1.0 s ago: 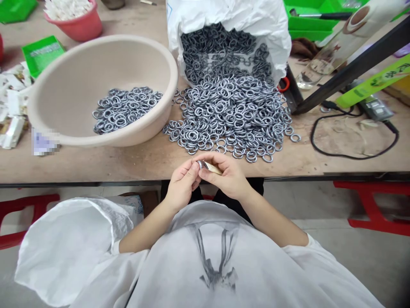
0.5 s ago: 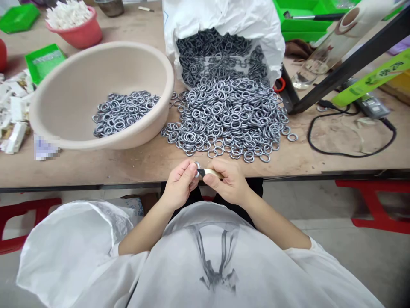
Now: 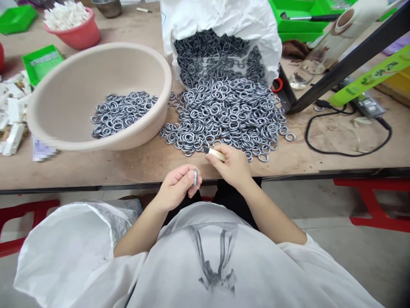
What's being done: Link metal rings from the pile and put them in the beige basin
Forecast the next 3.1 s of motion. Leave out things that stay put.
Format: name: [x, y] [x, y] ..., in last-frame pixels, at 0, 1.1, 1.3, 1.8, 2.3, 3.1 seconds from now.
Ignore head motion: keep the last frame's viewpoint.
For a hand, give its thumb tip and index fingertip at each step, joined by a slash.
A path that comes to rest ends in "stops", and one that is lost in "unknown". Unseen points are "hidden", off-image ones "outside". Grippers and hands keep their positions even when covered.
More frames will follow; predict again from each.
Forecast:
small knife with cream handle: [215, 153] [211, 162] [217, 159] [209, 170] [215, 155] [211, 161]
small bunch of metal rings: [195, 177] [199, 172] [199, 172] [199, 175] [183, 173] [203, 172]
left hand: [196, 175]/[198, 185] [204, 166]/[198, 177] [203, 166]/[197, 178] [202, 171]/[196, 183] [190, 165]/[193, 166] [203, 167]/[202, 178]
right hand: [205, 155]/[210, 157] [201, 163]/[199, 164] [207, 162]/[206, 165] [203, 169]/[211, 177] [214, 155]/[215, 155] [204, 162]/[203, 161]

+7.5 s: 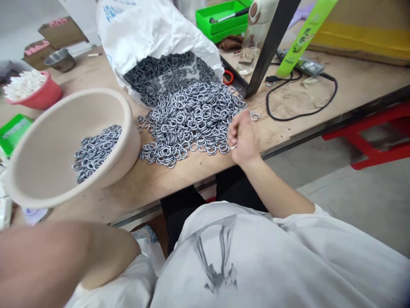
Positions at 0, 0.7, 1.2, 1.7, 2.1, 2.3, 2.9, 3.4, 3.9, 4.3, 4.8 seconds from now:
small knife with cream handle: hidden hidden hidden hidden [188, 158] [188, 158] [188, 168] [187, 168] [185, 158] [190, 154] [187, 159]
handful of metal rings: hidden hidden hidden [166, 153] [182, 163] [182, 168] [175, 170] [175, 169] [178, 165] [173, 163] [178, 166]

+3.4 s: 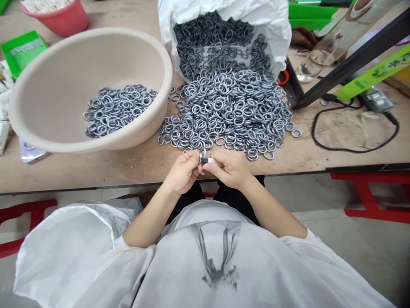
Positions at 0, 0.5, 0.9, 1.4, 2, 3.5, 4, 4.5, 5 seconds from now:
small knife with cream handle: [209, 161] [214, 150] [220, 148] [216, 153] [214, 161] [222, 153] [211, 164] [205, 154] [202, 148]
handful of metal rings: [199, 158] [204, 155] [199, 151] [203, 156] [205, 159] [202, 158] [202, 166] [203, 173] [168, 161]
left hand: [204, 154]/[202, 163] [205, 154]/[206, 161] [197, 149]/[199, 146] [209, 153]/[207, 155] [208, 153]/[205, 162] [202, 151]/[203, 159] [205, 152]/[202, 164] [206, 159]/[202, 176] [167, 153]/[172, 151]
right hand: [206, 160]/[216, 167] [202, 158]/[202, 149] [208, 153]/[208, 146] [204, 159]/[204, 149] [211, 163]/[211, 172] [203, 162]/[211, 158] [208, 167]/[211, 171] [211, 150]/[215, 162] [198, 150]/[200, 149]

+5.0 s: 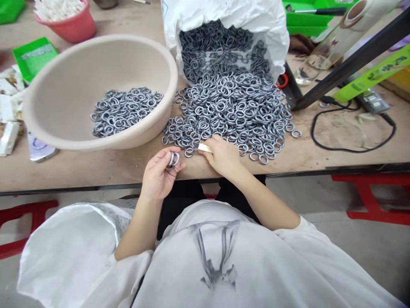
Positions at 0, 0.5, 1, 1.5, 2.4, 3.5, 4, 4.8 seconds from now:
small knife with cream handle: [204, 148] [224, 151] [223, 151] [215, 167] [216, 148] hidden [204, 147] [222, 154]
handful of metal rings: [173, 159] [211, 159] [216, 164] [208, 168] hidden [211, 179] [172, 170] [211, 168]
left hand: [172, 151]/[176, 150] [218, 154]/[214, 159] [219, 156]/[214, 169] [215, 157]/[207, 173] unknown
right hand: [201, 150]/[203, 149] [214, 147]/[214, 155] [222, 153]/[216, 158] [212, 167]/[221, 176] [203, 148]/[213, 156] [208, 152]/[215, 164] [196, 149]/[197, 154] [217, 156]/[208, 156]

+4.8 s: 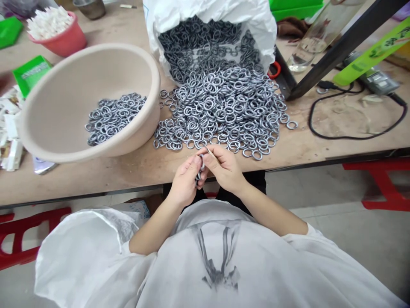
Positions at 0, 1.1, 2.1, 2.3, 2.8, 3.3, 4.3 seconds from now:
small knife with cream handle: [210, 154] [194, 141] [205, 170] [204, 170] [200, 145] [210, 150] [209, 150]
handful of metal rings: [200, 169] [167, 173] [198, 170] [197, 170] [173, 172] [187, 164] [194, 175]
left hand: [202, 155]/[201, 168] [167, 157]/[173, 164] [202, 155]/[197, 169] [203, 157]/[198, 171] [177, 163]/[178, 162] [192, 154]/[194, 162] [196, 166]/[193, 180]
right hand: [203, 157]/[197, 157] [189, 144]/[192, 148] [198, 173]/[208, 176] [197, 170]/[211, 176] [200, 149]/[200, 148] [198, 152]/[201, 157] [201, 153]/[208, 155]

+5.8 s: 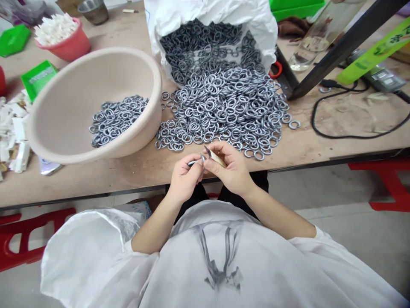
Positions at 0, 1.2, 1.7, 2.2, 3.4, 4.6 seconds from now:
small knife with cream handle: [214, 157] [216, 152] [216, 152] [216, 153] [198, 167] [197, 174]
handful of metal rings: [195, 163] [79, 98] hidden hidden hidden hidden
metal ring: hidden hidden hidden [160, 144] [190, 172] [190, 167]
left hand: [204, 160]/[205, 165] [106, 107]/[103, 107] [140, 128]/[138, 119] [161, 149]/[162, 143] [197, 169]/[197, 177] [190, 164]/[189, 176]
right hand: [205, 160]/[206, 157] [211, 154]/[221, 163] [211, 155]/[220, 163] [211, 156]/[217, 163] [187, 174]/[188, 166] [189, 179]/[203, 180]

